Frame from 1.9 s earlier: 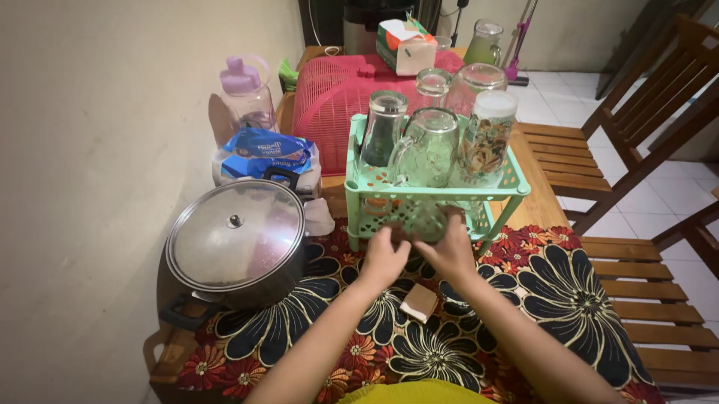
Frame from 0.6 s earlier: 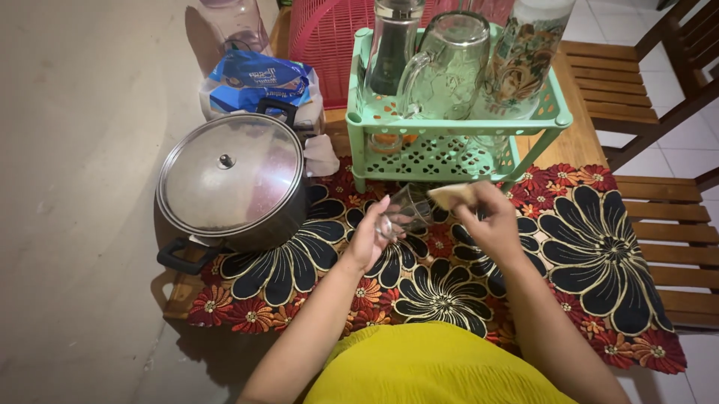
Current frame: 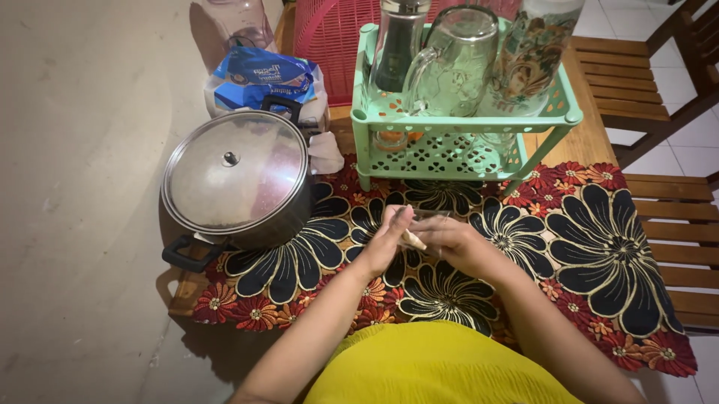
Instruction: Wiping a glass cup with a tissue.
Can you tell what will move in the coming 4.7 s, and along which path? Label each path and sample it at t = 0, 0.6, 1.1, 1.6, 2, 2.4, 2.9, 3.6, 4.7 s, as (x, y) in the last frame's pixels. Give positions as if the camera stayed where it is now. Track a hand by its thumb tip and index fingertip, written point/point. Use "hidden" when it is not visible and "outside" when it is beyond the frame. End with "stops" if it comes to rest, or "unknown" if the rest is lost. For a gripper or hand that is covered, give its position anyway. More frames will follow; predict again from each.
small clear glass cup: (425, 232) (414, 218) (413, 210) (422, 215) (422, 217) (414, 213) (414, 215) (418, 222) (413, 209)
folded beige tissue: (412, 239) (443, 218) (419, 215) (408, 204) (410, 217) (411, 227) (414, 228) (423, 230) (438, 204)
left hand: (407, 212)/(412, 216) (394, 202)/(403, 206) (398, 208)/(392, 199) (413, 211)/(408, 193) (417, 220)/(404, 196) (402, 210)/(393, 192) (405, 212)/(393, 204) (401, 195)/(414, 207) (397, 199)/(418, 207)
right hand: (424, 246)/(415, 240) (458, 211)/(449, 212) (426, 230)/(421, 224) (423, 231)/(410, 211) (424, 237)/(409, 216) (433, 254)/(407, 222) (422, 258)/(401, 223) (430, 250)/(419, 232) (441, 214)/(440, 205)

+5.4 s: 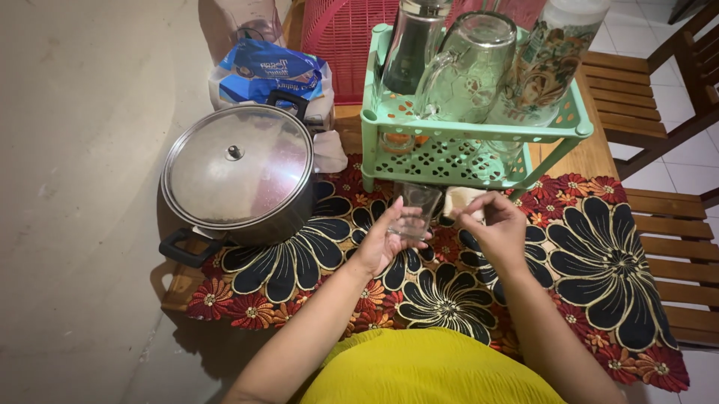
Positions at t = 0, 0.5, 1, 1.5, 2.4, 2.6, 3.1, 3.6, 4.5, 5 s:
small clear glass cup: (413, 212) (422, 217) (418, 218) (415, 219) (417, 223) (421, 226) (426, 235) stops
folded beige tissue: (462, 203) (443, 203) (440, 205) (434, 211) (445, 216) (445, 214) (445, 225) (436, 239) (480, 229) (498, 223)
left hand: (397, 201)/(420, 212) (406, 204)/(418, 212) (397, 203)/(427, 213) (393, 202)/(407, 204) (414, 214)/(418, 206) (412, 215)/(417, 214) (424, 225)/(432, 217) (410, 230)/(413, 225) (405, 228)/(416, 228) (422, 218)/(432, 223)
right hand: (454, 216)/(468, 210) (443, 217)/(440, 208) (442, 219)/(440, 213) (436, 226)/(434, 218) (445, 224)/(446, 218) (443, 224)/(447, 220) (448, 235)/(448, 228) (440, 255)/(438, 246) (485, 232)/(489, 218) (513, 219)/(507, 209)

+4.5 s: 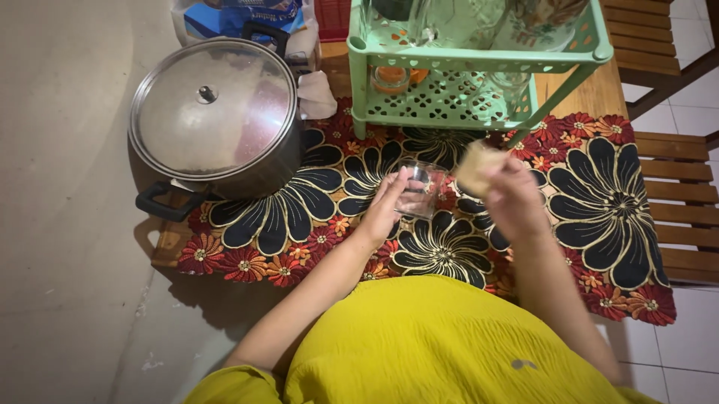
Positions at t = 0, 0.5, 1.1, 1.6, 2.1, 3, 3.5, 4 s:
small clear glass cup: (418, 189) (421, 183) (422, 182) (419, 181) (420, 185) (422, 185) (426, 180) (431, 180)
folded beige tissue: (479, 169) (497, 163) (427, 194) (426, 197) (430, 189) (446, 181) (429, 194) (423, 197)
left hand: (398, 172)/(410, 173) (416, 160)/(427, 167) (402, 165)/(409, 166) (387, 160)/(418, 165) (405, 169)/(413, 175) (397, 159)/(421, 166) (403, 164)/(416, 150) (411, 172)/(429, 146)
right hand: (484, 172)/(489, 157) (514, 157)/(508, 147) (427, 210)/(424, 201) (423, 211)/(421, 206) (432, 205)/(428, 199) (446, 194)/(445, 190) (432, 211)/(428, 199) (422, 216)/(418, 205)

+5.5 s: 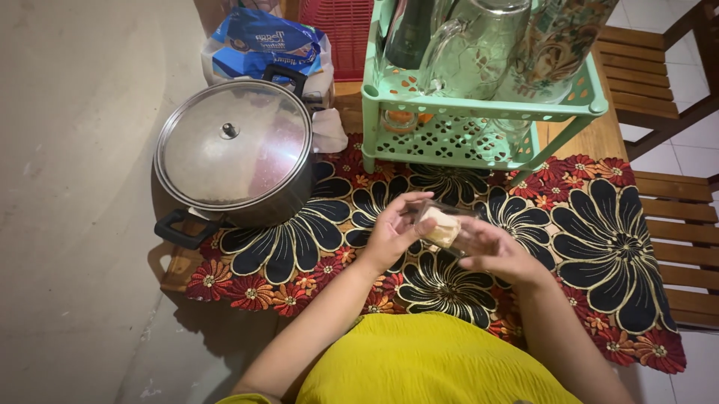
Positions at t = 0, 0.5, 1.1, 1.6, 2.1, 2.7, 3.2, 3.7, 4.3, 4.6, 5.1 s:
folded beige tissue: (440, 227) (426, 233) (440, 225) (438, 232) (440, 216) (435, 223) (442, 220) (440, 226) (456, 225) (465, 223) (467, 219)
left hand: (437, 225)/(431, 194) (418, 206)/(409, 210) (428, 211)/(425, 208) (418, 198)/(433, 209) (422, 209)/(421, 205) (418, 197)/(419, 217) (432, 213)/(434, 204) (431, 207)/(432, 215) (447, 243)/(441, 231) (442, 220)/(451, 215) (435, 214)/(458, 228)
right hand: (456, 264)/(439, 229) (432, 254)/(418, 240) (439, 245)/(436, 219) (439, 244)/(438, 236) (438, 239)/(434, 221) (438, 239)/(432, 236) (440, 238)/(436, 229) (439, 241)/(435, 238) (449, 234)/(451, 226) (461, 220)/(459, 223) (475, 214)/(470, 206)

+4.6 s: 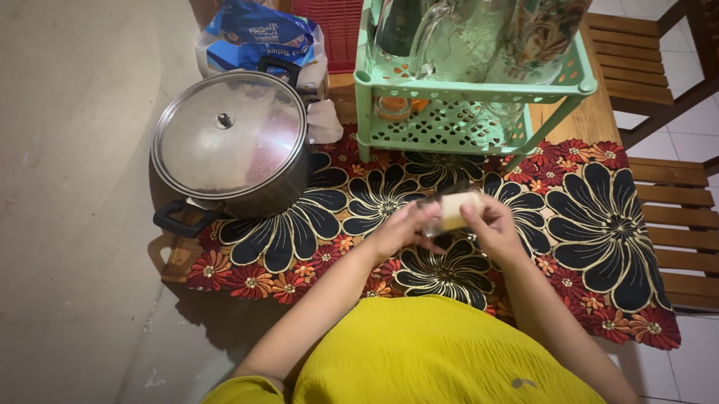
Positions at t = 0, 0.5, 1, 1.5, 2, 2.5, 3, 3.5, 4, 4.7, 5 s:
small clear glass cup: (447, 213) (447, 217) (433, 213) (442, 221) (438, 216) (430, 205) (419, 193) (434, 224) (430, 217) (434, 212) (436, 216)
folded beige tissue: (460, 209) (462, 206) (443, 210) (454, 215) (470, 192) (463, 187) (449, 195) (441, 228) (435, 222) (431, 223) (420, 221)
left hand: (436, 206)/(446, 202) (429, 200)/(452, 215) (410, 189)/(439, 214) (428, 196)/(451, 223) (431, 208)/(434, 211) (423, 200)/(435, 191) (430, 217)/(413, 175) (444, 248)/(441, 206) (442, 246)/(434, 185) (428, 208)/(421, 181) (418, 199)/(432, 182)
right hand: (455, 206)/(453, 209) (469, 200)/(464, 193) (468, 209)/(456, 212) (464, 212)/(451, 206) (481, 199)/(479, 195) (465, 201)/(461, 188) (455, 209)/(455, 196) (447, 223)/(440, 211) (447, 231)/(445, 218) (441, 236)/(437, 224) (435, 233)/(426, 225)

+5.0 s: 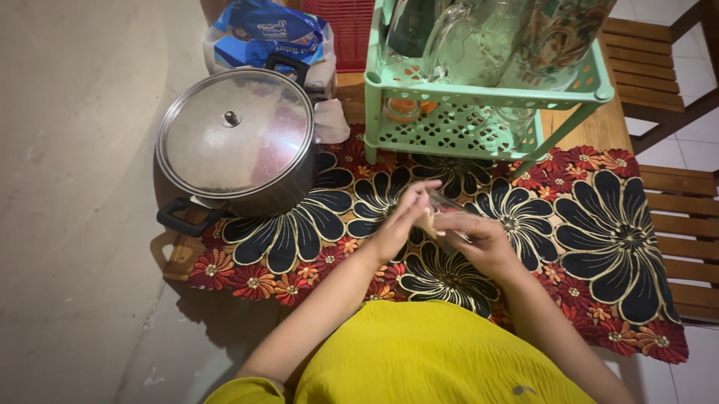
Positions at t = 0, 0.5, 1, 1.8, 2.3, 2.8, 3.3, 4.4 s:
small clear glass cup: (444, 218) (447, 221) (440, 221) (439, 218) (434, 195) (435, 194) (438, 203) (433, 194)
folded beige tissue: (427, 222) (433, 226) (427, 223) (431, 223) (453, 202) (436, 209) (451, 191) (465, 187)
left hand: (427, 200)/(440, 184) (435, 211)/(435, 194) (424, 197)/(433, 184) (425, 193)/(425, 199) (414, 182)/(415, 187) (439, 228)/(419, 186) (435, 226)/(424, 199) (438, 226)/(411, 195)
right hand: (441, 235)/(433, 227) (440, 231)/(433, 222) (442, 235)/(436, 224) (442, 239)/(437, 227) (461, 218)/(460, 204) (441, 222)/(433, 210) (456, 208)/(451, 193) (465, 205)/(463, 193)

